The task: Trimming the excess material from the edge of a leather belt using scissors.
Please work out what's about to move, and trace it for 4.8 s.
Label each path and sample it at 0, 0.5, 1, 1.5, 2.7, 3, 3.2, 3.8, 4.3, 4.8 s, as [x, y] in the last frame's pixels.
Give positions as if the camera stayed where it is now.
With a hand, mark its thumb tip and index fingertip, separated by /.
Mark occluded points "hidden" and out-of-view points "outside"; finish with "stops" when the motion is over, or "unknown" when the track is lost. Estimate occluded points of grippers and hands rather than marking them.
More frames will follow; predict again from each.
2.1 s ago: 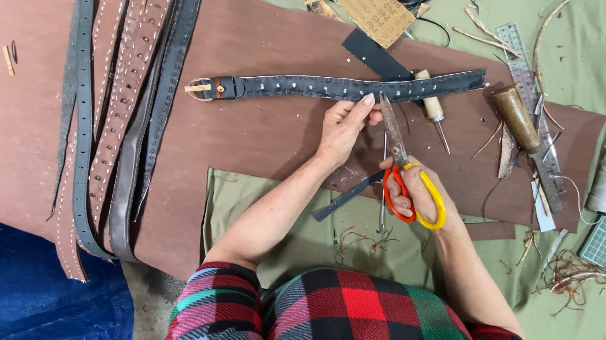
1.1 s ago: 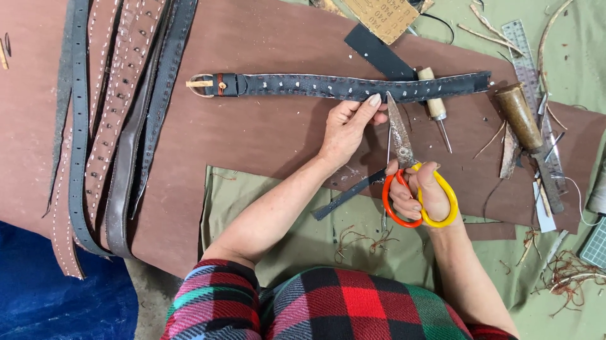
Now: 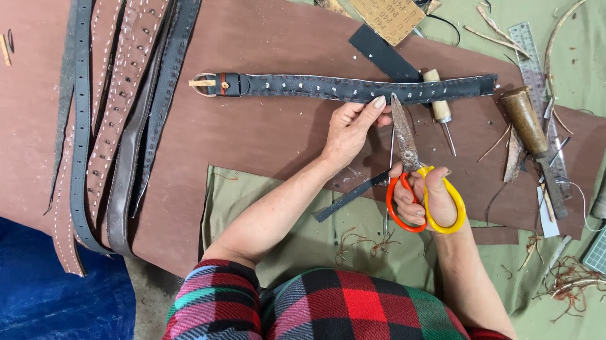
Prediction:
right hand: [446, 169]/[390, 173] [436, 167]/[393, 172] [439, 167]/[396, 176] [440, 172]/[391, 175] [421, 165]/[386, 170] [437, 176]/[386, 175] [435, 180]/[389, 163] [439, 171]/[391, 170] [438, 173]/[386, 171] [466, 165]/[406, 204]

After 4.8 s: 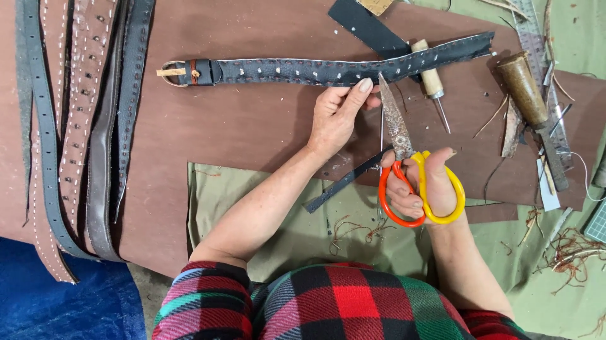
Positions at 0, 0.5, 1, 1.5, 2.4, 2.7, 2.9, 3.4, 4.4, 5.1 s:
left hand: [369, 82]/[378, 84] [367, 81]/[377, 86] [366, 79]/[376, 83] [367, 79]/[377, 84] [370, 84]/[376, 83] [372, 87]/[378, 86] [373, 88]/[380, 88] [369, 84]/[378, 93] [364, 77]/[372, 94] [365, 78]/[369, 99]
right hand: [459, 144]/[397, 189] [427, 151]/[378, 166] [423, 169]/[379, 152] [448, 157]/[379, 163] [433, 150]/[388, 160] [421, 151]/[385, 163] [422, 151]/[385, 165] [424, 154]/[393, 168] [414, 158]/[385, 169] [448, 164]/[391, 166]

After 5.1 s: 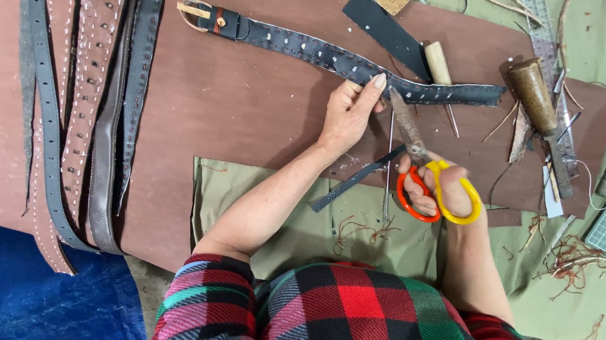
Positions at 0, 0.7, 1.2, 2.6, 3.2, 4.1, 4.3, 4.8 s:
black leather belt with buckle: [345, 63] [349, 61] [351, 62] [356, 60] [363, 63] [358, 63] stops
scissors with red and yellow handles: [419, 154] [439, 153] [441, 151] [445, 148] [438, 150] [424, 156] [423, 153] [426, 150]
left hand: [380, 77]/[382, 98] [386, 84]/[377, 111] [386, 84]/[377, 113] [386, 86]/[378, 111] [384, 92]/[364, 105] [384, 86]/[373, 105] [382, 84]/[387, 99] [383, 83]/[389, 93]
right hand: [461, 167]/[400, 167] [498, 165]/[427, 177] [486, 158]/[430, 174] [459, 151]/[431, 169] [445, 157]/[426, 172] [478, 164]/[407, 178] [468, 156]/[403, 174] [458, 155]/[410, 166]

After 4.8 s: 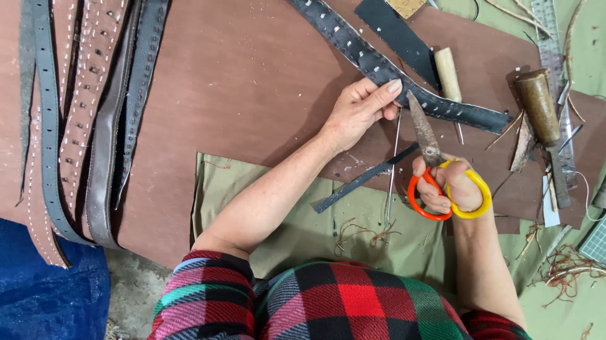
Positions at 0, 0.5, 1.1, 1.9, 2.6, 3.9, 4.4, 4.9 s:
scissors with red and yellow handles: [432, 155] [426, 153] [434, 158] [426, 154] [427, 156] [429, 153] [423, 153] [451, 146]
right hand: [464, 161]/[415, 171] [479, 166]/[407, 174] [471, 166]/[414, 175] [481, 169]/[403, 166] [454, 163]/[408, 170] [481, 163]/[406, 168] [452, 158]/[403, 166] [494, 153]/[430, 162]

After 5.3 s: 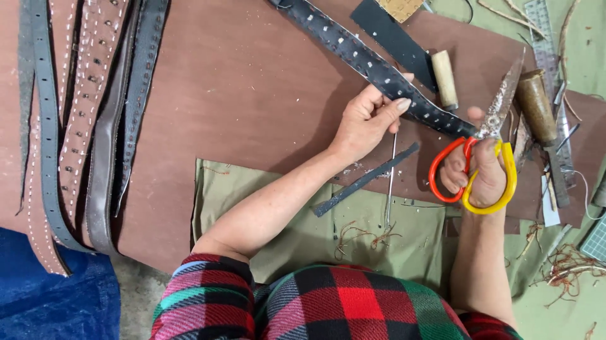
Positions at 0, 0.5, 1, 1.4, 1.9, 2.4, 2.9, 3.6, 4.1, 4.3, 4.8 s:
black leather belt with buckle: [379, 73] [390, 77] [396, 82] [380, 71] [379, 69] [381, 72] [380, 72] [379, 70] [385, 72] stops
scissors with red and yellow handles: [490, 127] [459, 114] [467, 112] [429, 159] [417, 164] [413, 164] [410, 165] [411, 164] [423, 164] stops
left hand: [405, 103]/[410, 76] [395, 90]/[403, 71] [413, 102]/[411, 115] [389, 84]/[393, 93] [389, 85]/[390, 95] [392, 88]/[393, 95] [391, 87]/[394, 96] [390, 87]/[393, 100] [395, 89]/[396, 103] stops
right hand: [489, 141]/[473, 112] [438, 123]/[449, 130] [455, 120]/[446, 107] [481, 187]/[401, 162] [461, 180]/[393, 173] [453, 177]/[391, 173] [444, 173]/[388, 171] [428, 166]/[390, 175] [433, 170]/[406, 176] [435, 172]/[404, 174] [424, 176]/[403, 176]

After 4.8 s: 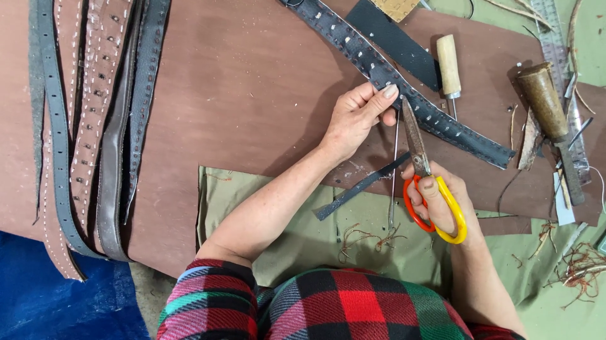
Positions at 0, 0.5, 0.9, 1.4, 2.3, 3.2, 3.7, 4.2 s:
scissors with red and yellow handles: [421, 164] [427, 164] [425, 163] [423, 163] [430, 166] [430, 164] [429, 165] [434, 164]
right hand: [425, 178]/[404, 177] [449, 179]/[410, 176] [464, 185]/[407, 174] [454, 170]/[404, 172] [439, 177]/[412, 179] [453, 174]/[412, 177] [429, 178]/[413, 184] [467, 166]/[417, 183]

